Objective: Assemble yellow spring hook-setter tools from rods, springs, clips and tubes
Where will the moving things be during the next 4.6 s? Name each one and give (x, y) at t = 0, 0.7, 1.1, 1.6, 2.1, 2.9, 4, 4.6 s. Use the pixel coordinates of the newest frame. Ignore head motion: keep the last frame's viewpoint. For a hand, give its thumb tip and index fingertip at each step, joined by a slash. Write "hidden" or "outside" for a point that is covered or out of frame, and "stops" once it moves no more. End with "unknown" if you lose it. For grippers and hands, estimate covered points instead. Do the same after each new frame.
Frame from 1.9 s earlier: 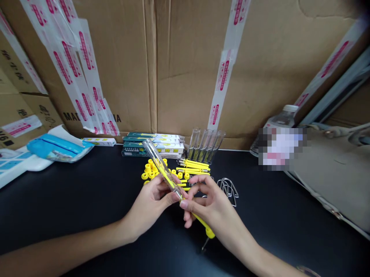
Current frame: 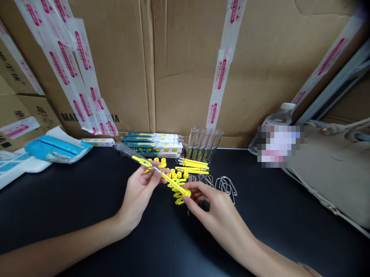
clear tube tool with yellow rod and cap: (143, 162) (162, 172) (160, 171) (153, 177) (155, 168) (151, 164) (157, 166) (158, 165)
U-shaped metal wire clip: hidden (187, 220) hidden hidden hidden (208, 206) (227, 207) hidden
left hand: (164, 169)/(160, 164) (182, 188)/(180, 184) (182, 190)/(180, 185) (182, 194)/(181, 191) (182, 191)/(180, 190) (167, 176)/(167, 173) (173, 186)/(174, 181) (174, 186)/(175, 181)
right hand: (185, 197)/(181, 192) (185, 198)/(190, 200) (182, 197)/(188, 197) (180, 202)/(183, 190) (176, 197)/(174, 206) (204, 181)/(206, 187) (229, 192)/(227, 198) (216, 174)/(217, 178)

